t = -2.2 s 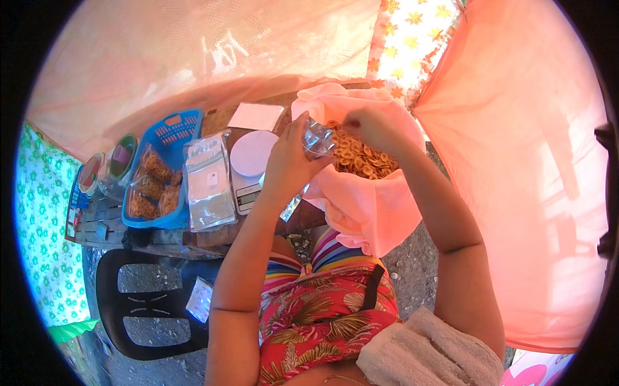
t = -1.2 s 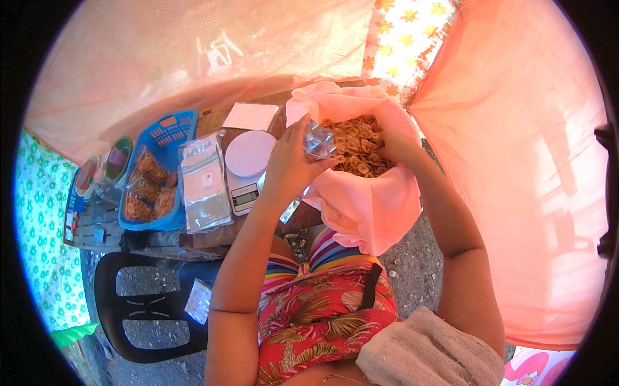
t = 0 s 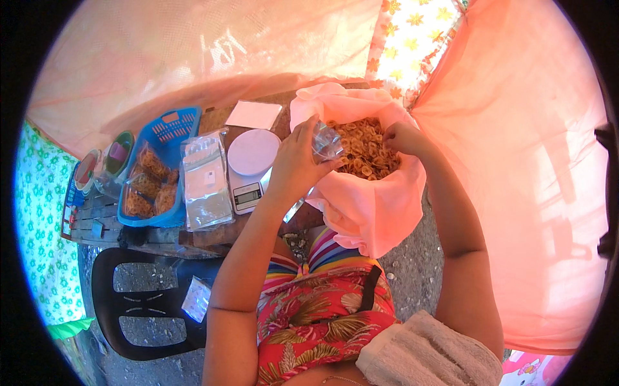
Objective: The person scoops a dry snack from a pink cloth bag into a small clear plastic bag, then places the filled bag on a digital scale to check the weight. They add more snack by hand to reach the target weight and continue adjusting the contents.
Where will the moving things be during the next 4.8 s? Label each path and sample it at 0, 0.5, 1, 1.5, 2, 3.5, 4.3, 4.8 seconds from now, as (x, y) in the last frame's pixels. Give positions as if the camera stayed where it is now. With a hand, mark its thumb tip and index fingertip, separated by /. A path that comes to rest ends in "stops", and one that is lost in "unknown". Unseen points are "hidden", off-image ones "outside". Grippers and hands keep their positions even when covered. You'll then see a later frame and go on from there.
small clear and silver plastic pouch: (326, 146) (327, 148) (324, 144) (326, 144) (310, 138) (302, 142) (318, 149) (311, 146)
left hand: (336, 164)/(315, 116) (337, 166)/(318, 119) (335, 162)/(314, 115) (337, 162)/(316, 115) (325, 156)/(297, 110) (317, 159)/(291, 115) (329, 167)/(310, 122) (324, 163)/(300, 118)
right hand: (388, 145)/(385, 145) (379, 142)/(379, 139) (360, 117)/(363, 116) (336, 126)/(337, 121) (357, 149)/(362, 138) (347, 146)/(349, 143) (348, 128)/(348, 126) (347, 153)/(344, 149)

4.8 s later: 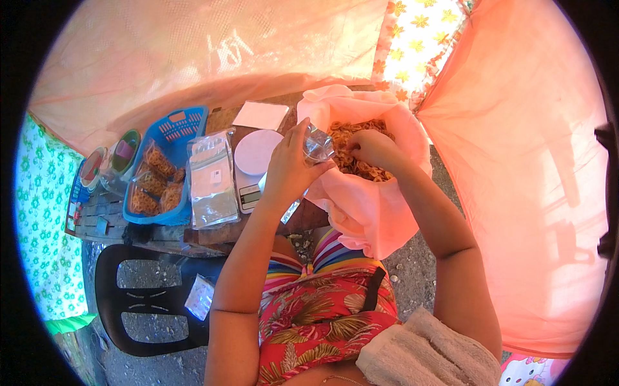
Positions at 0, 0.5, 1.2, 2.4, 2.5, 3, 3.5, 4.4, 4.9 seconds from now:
small clear and silver plastic pouch: (317, 147) (326, 149) (328, 149) (331, 149) (328, 147) (328, 149) (334, 148) (331, 148) (329, 145)
left hand: (329, 163)/(306, 119) (336, 164)/(317, 118) (338, 168)/(318, 120) (339, 167)/(322, 119) (337, 165)/(318, 118) (338, 168)/(320, 120) (343, 167)/(325, 119) (339, 166)/(322, 120) (339, 164)/(318, 117)
right hand: (353, 154)/(350, 150) (330, 128)/(336, 128) (371, 150)/(369, 144) (360, 138)/(358, 134) (366, 151)/(366, 147) (374, 145)/(375, 146) (358, 131)/(358, 130) (369, 135)/(362, 132) (353, 127)/(352, 120)

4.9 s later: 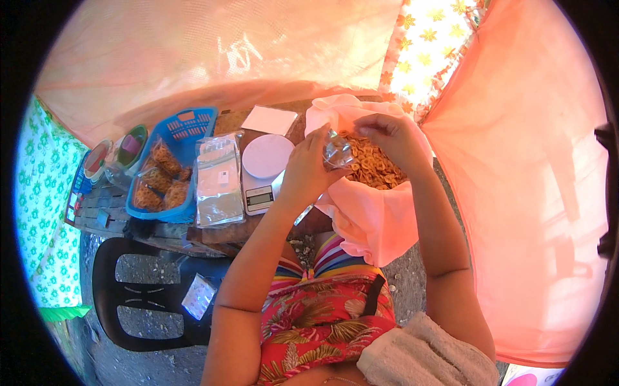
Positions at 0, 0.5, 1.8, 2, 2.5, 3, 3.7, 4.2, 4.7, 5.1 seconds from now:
small clear and silver plastic pouch: (337, 152) (328, 151) (341, 156) (338, 154) (340, 156) (340, 153) (339, 152) (338, 152) (325, 149) (322, 149)
right hand: (361, 136)/(360, 129) (373, 156)/(371, 149) (363, 141)/(364, 141) (368, 149)/(373, 146) (383, 145)/(384, 147) (363, 130)/(358, 131) (369, 129)/(368, 131) (373, 148)/(380, 136) (370, 141)/(365, 136) (361, 145)/(357, 145)

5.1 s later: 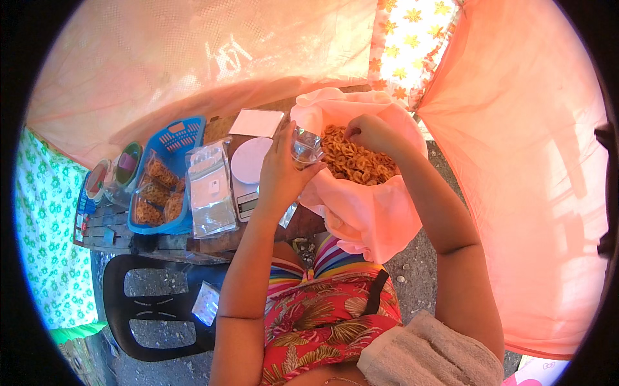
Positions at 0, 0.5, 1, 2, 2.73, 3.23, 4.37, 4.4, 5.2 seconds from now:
small clear and silver plastic pouch: (306, 149) (310, 152) (321, 150) (307, 146) (318, 146) (303, 144) (291, 148) stops
left hand: (322, 166)/(294, 123) (325, 168)/(297, 125) (334, 166)/(308, 121) (322, 163)/(294, 117) (331, 161)/(305, 119) (320, 161)/(289, 118) (310, 164)/(276, 121) stops
right hand: (350, 138)/(346, 139) (364, 161)/(363, 152) (356, 128)/(360, 121) (341, 126)/(341, 121) (331, 120)/(330, 123) (348, 141)/(356, 131) (359, 143)/(356, 141) (360, 145)/(358, 143) (374, 135)/(368, 131)

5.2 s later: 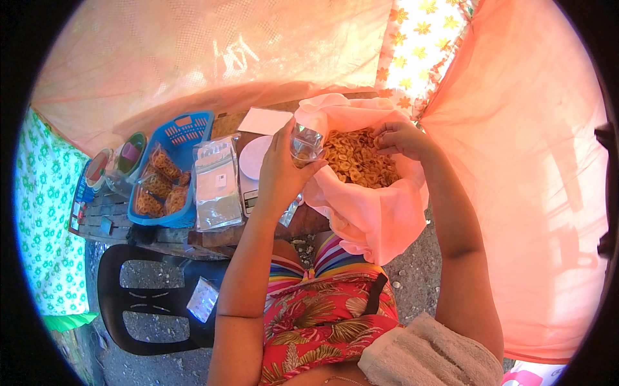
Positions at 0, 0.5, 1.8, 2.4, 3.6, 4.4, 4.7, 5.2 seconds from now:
small clear and silver plastic pouch: (306, 146) (308, 146) (307, 145) (298, 145) (314, 151) (312, 148) (315, 151) (319, 153)
left hand: (322, 162)/(292, 119) (324, 164)/(294, 118) (321, 162)/(292, 119) (316, 163)/(285, 120) (330, 169)/(301, 126) (325, 165)/(297, 121) (329, 168)/(302, 124) (332, 169)/(307, 126)
right hand: (381, 140)/(375, 136) (383, 134)/(377, 131) (391, 137)/(378, 129) (337, 153)/(336, 152) (372, 121)/(369, 122) (358, 168)/(355, 160) (368, 161)/(367, 158) (370, 125)/(363, 123)

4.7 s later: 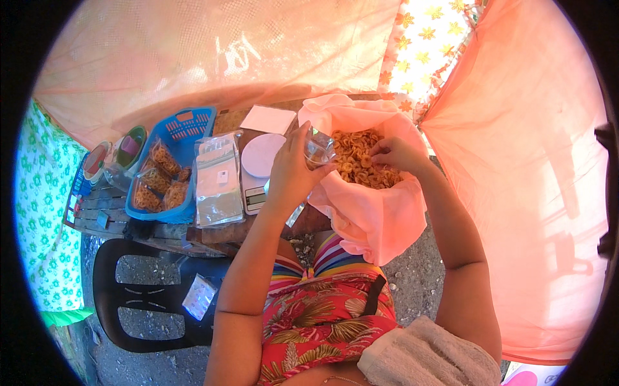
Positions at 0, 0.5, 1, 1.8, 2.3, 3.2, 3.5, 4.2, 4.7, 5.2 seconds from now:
small clear and silver plastic pouch: (319, 150) (324, 152) (322, 152) (326, 151) (328, 150) (331, 154) (325, 146) (318, 147) (322, 147) (329, 149)
right hand: (370, 161)/(369, 159) (374, 126)/(368, 123) (378, 120)/(377, 124) (384, 131)/(377, 129) (338, 133)/(326, 126) (368, 140)/(368, 137) (353, 145)/(352, 141) (366, 155)/(369, 151) (352, 149)/(353, 142) (349, 126)/(349, 129)

